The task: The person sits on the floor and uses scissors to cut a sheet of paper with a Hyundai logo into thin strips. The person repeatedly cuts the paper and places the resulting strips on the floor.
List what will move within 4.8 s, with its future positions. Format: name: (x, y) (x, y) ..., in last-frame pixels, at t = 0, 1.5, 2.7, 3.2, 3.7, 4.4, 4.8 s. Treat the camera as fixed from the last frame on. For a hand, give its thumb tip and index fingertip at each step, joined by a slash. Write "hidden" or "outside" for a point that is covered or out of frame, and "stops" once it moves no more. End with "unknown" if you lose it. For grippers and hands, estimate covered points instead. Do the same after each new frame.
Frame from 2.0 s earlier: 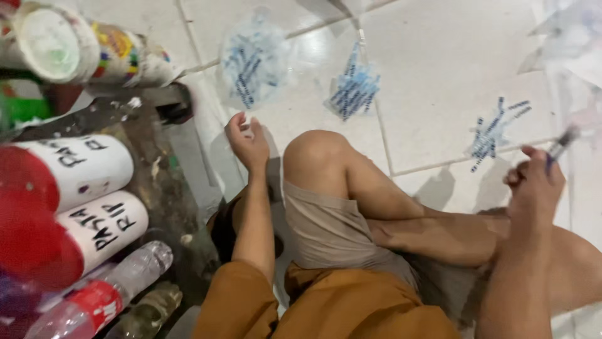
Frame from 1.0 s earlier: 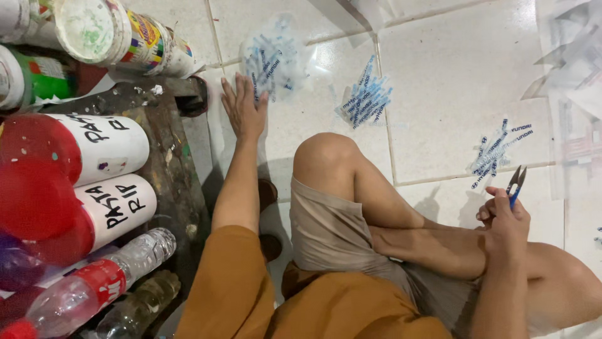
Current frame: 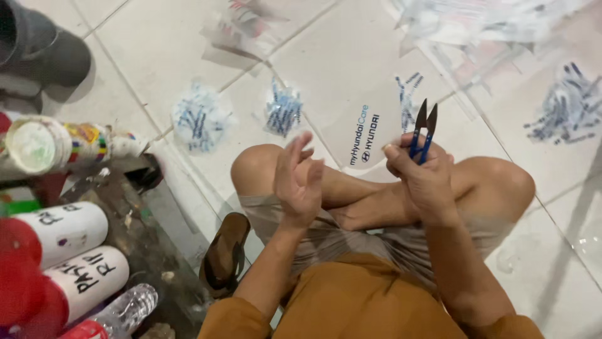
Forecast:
blue-handled thread snips: (422, 134) (590, 234) (530, 234) (549, 250) (568, 271) outside outside
translucent Hyundai logo sheet: (365, 137) (580, 212) (560, 205) (581, 235) (568, 256) (458, 172) (396, 139)
left hand: (322, 161)/(298, 137) outside/(585, 234) (555, 230)/(546, 237) (569, 256)/(555, 268) (554, 276)/(533, 287) (436, 156)/(433, 166) (375, 132)/(378, 138)
right hand: (387, 147)/(396, 141) (561, 221)/(559, 228) (543, 247)/(499, 242) (557, 262)/(517, 257) (552, 266)/(543, 265) (601, 144)/(600, 143) outside

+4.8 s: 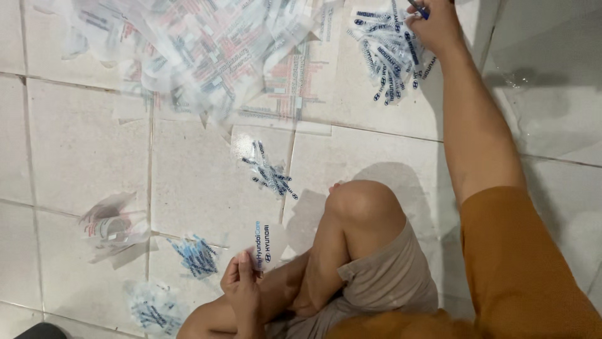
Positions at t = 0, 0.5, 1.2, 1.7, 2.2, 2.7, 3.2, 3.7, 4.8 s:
blue-handled thread snips: (420, 8) hidden hidden (501, 194) (449, 271) (442, 276) (414, 288) (417, 284) (455, 276)
translucent Hyundai logo sheet: (262, 245) (275, 227) (282, 225) (346, 231) (397, 276) (394, 276) (389, 264) (396, 270) (445, 293)
left hand: (242, 255)/(254, 249) (254, 236)/(267, 234) (262, 232)/(275, 233) (334, 247)/(337, 243) (387, 302)/(387, 307) (409, 302)/(412, 314) (407, 285)/(409, 306) (413, 289)/(412, 313) (447, 321)/(439, 338)
right hand: (412, 18)/(411, 11) (398, 19)/outside (403, 12)/(410, 9) (486, 202)/(487, 198) (426, 270)/(420, 274) (449, 295)/(427, 280) (428, 298)/(404, 303) (432, 295)/(410, 304) (466, 288)/(445, 304)

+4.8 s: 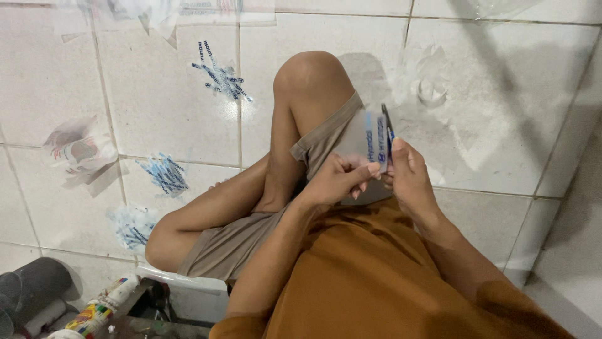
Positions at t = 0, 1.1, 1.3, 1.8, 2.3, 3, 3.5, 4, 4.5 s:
blue-handled thread snips: (388, 127) (354, 129) (364, 128) (355, 157) (351, 155) (350, 157) (360, 155) (382, 145) (334, 166)
translucent Hyundai logo sheet: (374, 138) (305, 149) (310, 138) (303, 127) (308, 130) (318, 138) (341, 149) (363, 156) (312, 181)
left hand: (377, 165)/(371, 182) (307, 169)/(315, 188) (330, 153)/(332, 166) (315, 144)/(316, 161) (318, 149)/(318, 163) (328, 161)/(326, 172) (349, 173)/(347, 181) (370, 177)/(369, 185) (293, 180)/(297, 171)
right hand: (398, 136)/(381, 158) (332, 146)/(334, 146) (338, 143)/(340, 145) (366, 160)/(350, 172) (363, 159)/(353, 175) (362, 161)/(353, 178) (370, 159)/(364, 180) (389, 155)/(380, 170) (334, 176)/(337, 176)

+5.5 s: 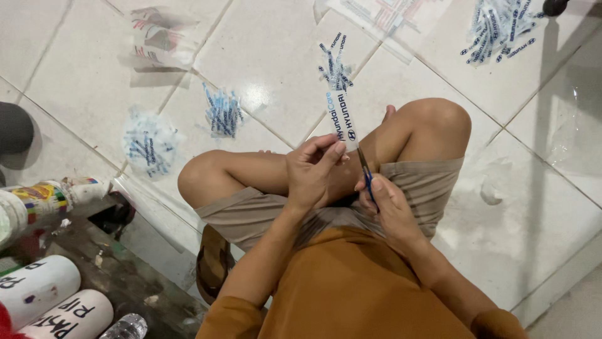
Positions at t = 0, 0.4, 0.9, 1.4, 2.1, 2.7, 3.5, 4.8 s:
blue-handled thread snips: (366, 171) (358, 165) (360, 163) (362, 155) (355, 144) (343, 117) (345, 53) (329, 83)
translucent Hyundai logo sheet: (341, 118) (344, 120) (343, 123) (353, 131) (344, 134) (337, 122) (306, 73) hidden
left hand: (342, 145)/(338, 138) (342, 146)/(337, 138) (346, 151)/(340, 138) (360, 160)/(354, 146) (337, 129)/(336, 146) (333, 113)/(332, 131) (303, 66)/(299, 79) (156, 159)/(137, 161)
right hand: (377, 177)/(357, 187) (370, 172)/(352, 183) (370, 173)/(355, 187) (374, 165)/(357, 180) (365, 155)/(350, 170) (354, 125)/(348, 147) (352, 58)/(339, 71) (333, 82)/(327, 94)

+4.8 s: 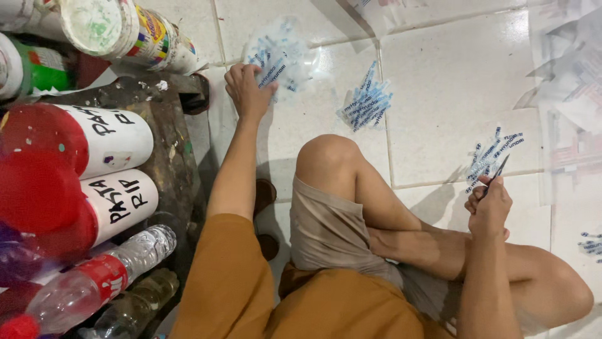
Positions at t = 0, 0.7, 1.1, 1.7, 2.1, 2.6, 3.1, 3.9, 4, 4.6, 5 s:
blue-handled thread snips: (495, 176) (488, 206) (589, 307) outside outside outside outside outside outside outside outside
translucent Hyundai logo sheet: (271, 70) (448, 171) (561, 276) outside outside outside outside outside outside outside outside
left hand: (275, 85)/(260, 73) (441, 190)/(435, 179) (552, 303)/(544, 301) outside outside outside outside outside outside outside outside
right hand: (499, 179)/(481, 181) (470, 217)/(467, 197) (564, 296)/(565, 296) outside/(550, 338) outside outside outside outside outside outside outside

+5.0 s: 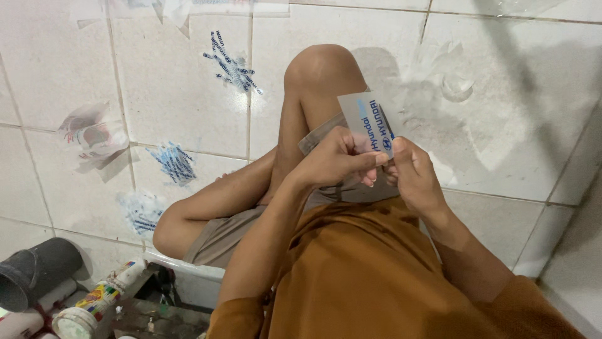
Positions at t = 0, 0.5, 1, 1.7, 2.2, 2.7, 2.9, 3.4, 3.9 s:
blue-handled thread snips: (390, 134) (421, 116) (415, 102) (365, 140) (373, 132) (400, 131) (417, 134) (393, 111) (362, 143)
translucent Hyundai logo sheet: (369, 124) (404, 165) (354, 132) (328, 125) (337, 124) (367, 128) (372, 134) (344, 112) (318, 109)
left hand: (386, 163)/(381, 167) (392, 203)/(393, 206) (368, 156)/(365, 153) (336, 119)/(340, 123) (357, 123)/(353, 122) (380, 133)/(375, 131) (384, 142)/(379, 138) (359, 137)/(354, 150) (342, 131)/(339, 146)
right hand: (399, 136)/(389, 165) (429, 127)/(412, 147) (389, 113)/(389, 120) (375, 142)/(352, 154) (383, 138)/(362, 154) (412, 137)/(386, 151) (427, 139)/(400, 151) (383, 126)/(379, 134) (375, 140)/(359, 159)

